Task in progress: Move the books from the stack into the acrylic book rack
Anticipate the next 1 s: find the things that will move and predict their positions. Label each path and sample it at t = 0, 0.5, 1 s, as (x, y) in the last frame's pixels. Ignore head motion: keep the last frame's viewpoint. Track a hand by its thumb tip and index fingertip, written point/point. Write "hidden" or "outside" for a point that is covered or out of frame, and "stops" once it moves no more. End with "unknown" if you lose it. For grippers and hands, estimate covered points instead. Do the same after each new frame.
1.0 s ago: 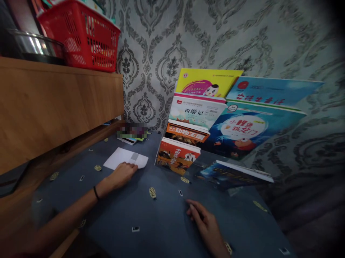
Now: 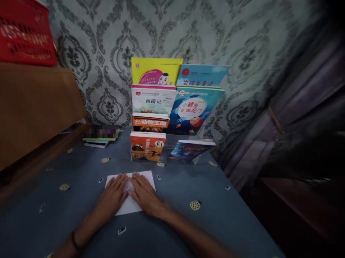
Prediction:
left hand: (126, 190)/(129, 178) (120, 187)/(121, 176) (121, 187)/(121, 175)
right hand: (129, 192)/(128, 178) (136, 186)/(142, 170) (134, 193)/(137, 177)

